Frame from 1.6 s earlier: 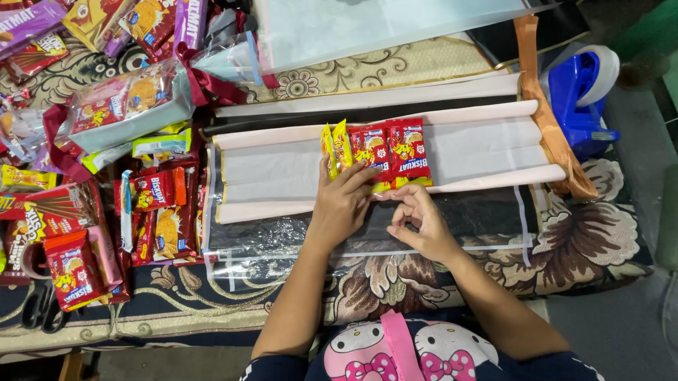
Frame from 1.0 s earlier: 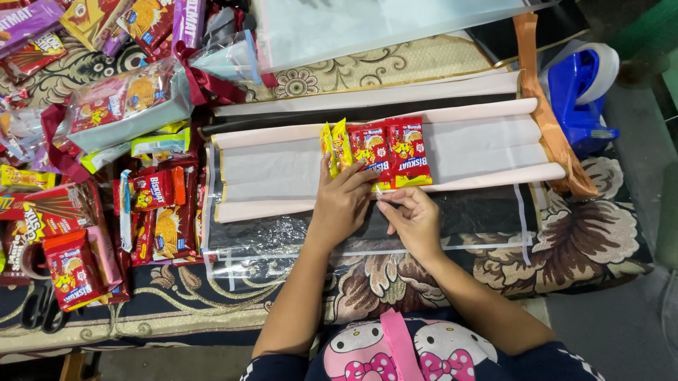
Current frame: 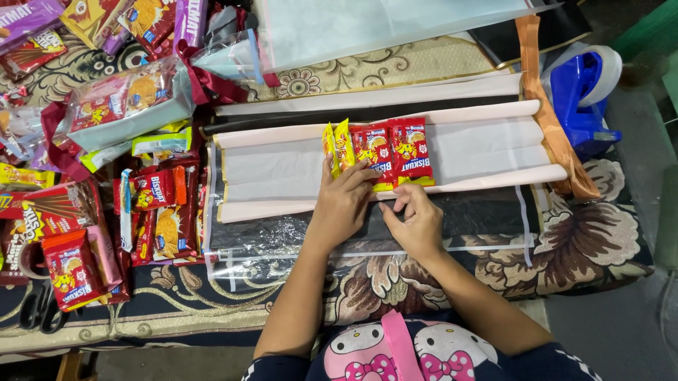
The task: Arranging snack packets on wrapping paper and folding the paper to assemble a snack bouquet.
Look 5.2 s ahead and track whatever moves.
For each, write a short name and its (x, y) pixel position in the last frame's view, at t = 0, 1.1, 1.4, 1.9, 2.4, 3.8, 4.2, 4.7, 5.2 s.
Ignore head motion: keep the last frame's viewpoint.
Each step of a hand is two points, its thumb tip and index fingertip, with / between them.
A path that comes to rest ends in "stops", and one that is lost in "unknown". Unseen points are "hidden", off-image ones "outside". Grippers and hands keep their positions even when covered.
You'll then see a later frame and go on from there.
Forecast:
pale pink wrapping paper with gold edges: (385, 160) (385, 161) (388, 160) (390, 161) (375, 181) (371, 184) stops
bunch of red and yellow snack packets: (379, 153) (378, 156) (379, 155) (381, 158) (372, 175) (361, 183) (360, 183) (364, 184) (358, 182)
left hand: (376, 192)/(375, 189) (368, 181)/(365, 164) (328, 158)/(312, 134) (356, 167)/(340, 139) (356, 175)/(334, 142) (410, 164)/(406, 140) (408, 164)/(404, 138) (410, 162)/(402, 119) (407, 163)/(400, 142)
right hand: (384, 208)/(397, 194) (416, 156)/(425, 138) (406, 142)/(424, 124) (405, 150)/(425, 124) (392, 171)/(419, 128) (414, 136)/(412, 134) (415, 153)/(410, 150) (415, 168)/(406, 165) (416, 168)/(405, 164)

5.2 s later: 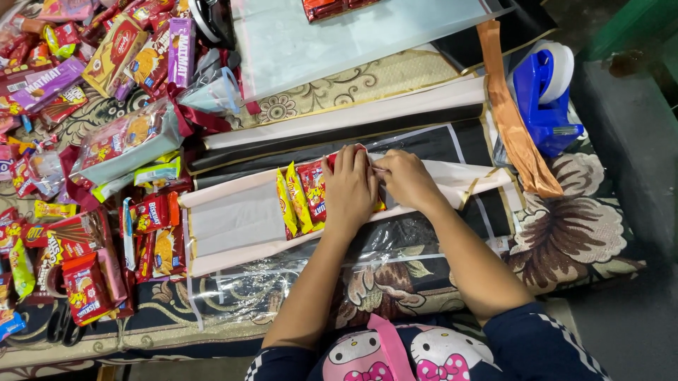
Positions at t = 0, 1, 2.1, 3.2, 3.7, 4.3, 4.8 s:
left hand: (373, 171)/(366, 152) (369, 167)/(365, 149) (370, 168)/(365, 147) (379, 184)/(376, 176) stops
right hand: (384, 175)/(374, 172) (387, 177)/(375, 177) (385, 180)/(377, 175) (389, 180)/(383, 181) (386, 164)/(385, 161) (386, 167)/(375, 165) (384, 172)/(375, 167)

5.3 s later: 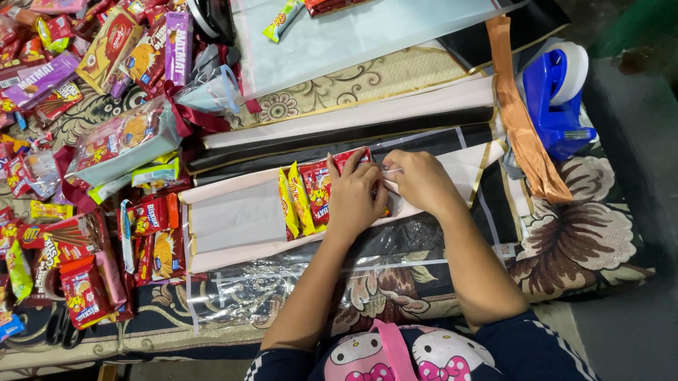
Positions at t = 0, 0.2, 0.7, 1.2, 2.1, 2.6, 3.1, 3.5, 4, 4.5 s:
right hand: (394, 174)/(387, 168) (399, 170)/(400, 168) (471, 148)/(454, 142) (481, 170)/(474, 156) (587, 124)/(589, 124) (572, 124)/(579, 126) (589, 134)/(587, 145) (582, 152)/(581, 152) (577, 161)/(574, 163) (564, 162)/(563, 171)

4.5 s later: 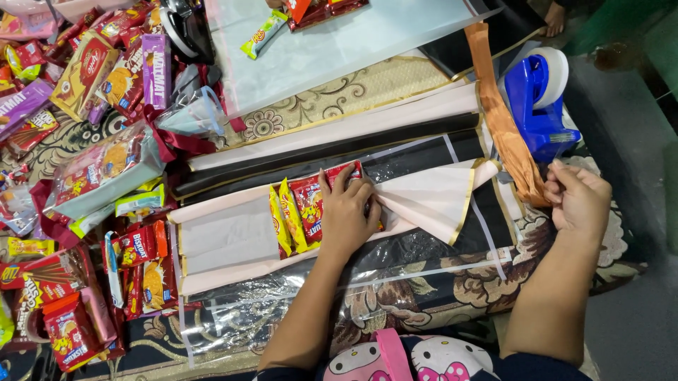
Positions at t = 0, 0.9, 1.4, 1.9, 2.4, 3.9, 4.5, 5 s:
strip of clear tape: (555, 160) (377, 171) (369, 172) (362, 176) (375, 175) (374, 178) (374, 178) hidden
right hand: (554, 163)/(553, 171) (383, 171)/(382, 173) (374, 171)/(381, 174) (363, 176)/(378, 174) (378, 173)/(374, 173) (377, 175)/(382, 167) (379, 176)/(381, 168) (387, 176)/(367, 156)

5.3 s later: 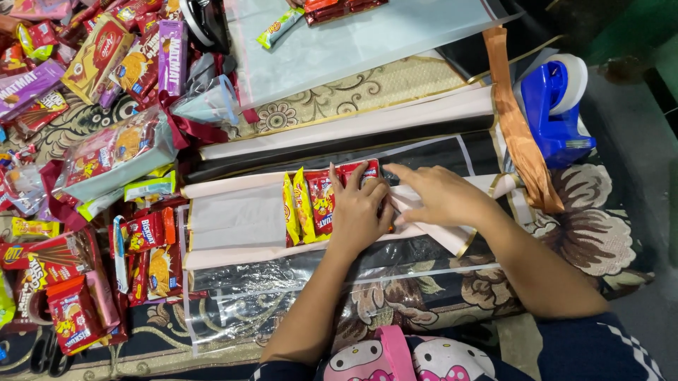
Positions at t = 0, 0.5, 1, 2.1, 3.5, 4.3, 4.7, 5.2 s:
left hand: (388, 202)/(388, 191) (391, 205)/(388, 196) (389, 202)/(389, 195) (392, 200)/(390, 196) (392, 202)/(391, 197) (390, 204)/(389, 199) (390, 192)/(392, 184) (396, 213)/(393, 204)
right hand: (405, 222)/(392, 168) (411, 206)/(409, 200) (413, 179)/(416, 174) (402, 234)/(402, 227) (412, 215)/(408, 214) (399, 208)/(401, 200) (395, 199)/(399, 194) (400, 190)/(406, 188)

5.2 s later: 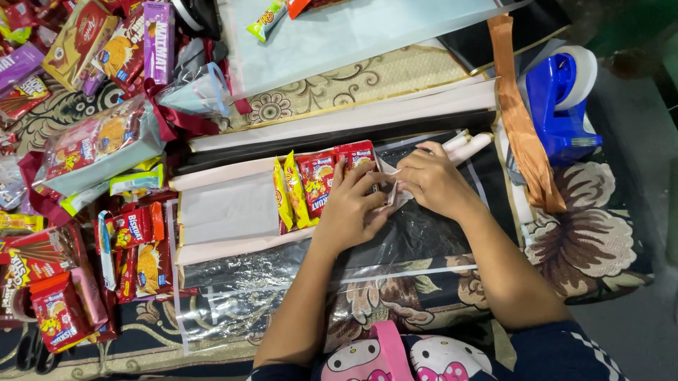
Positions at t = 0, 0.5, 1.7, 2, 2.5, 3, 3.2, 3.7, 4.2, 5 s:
left hand: (391, 209)/(389, 200) (391, 210)/(384, 211) (397, 203)/(388, 189) (397, 207)/(390, 193) (395, 204)/(388, 195) (399, 206)/(391, 185) (397, 208)/(390, 185) (396, 212)/(390, 185) (398, 225)/(390, 182) (391, 221)/(392, 178)
right hand: (396, 185)/(403, 183) (396, 185)/(401, 182) (392, 187)/(396, 182) (390, 186)/(391, 183) (408, 182)/(416, 179) (410, 199)/(408, 186) (402, 213)/(398, 209) (461, 186)/(449, 169) (489, 167)/(484, 167) (415, 177)/(411, 163)

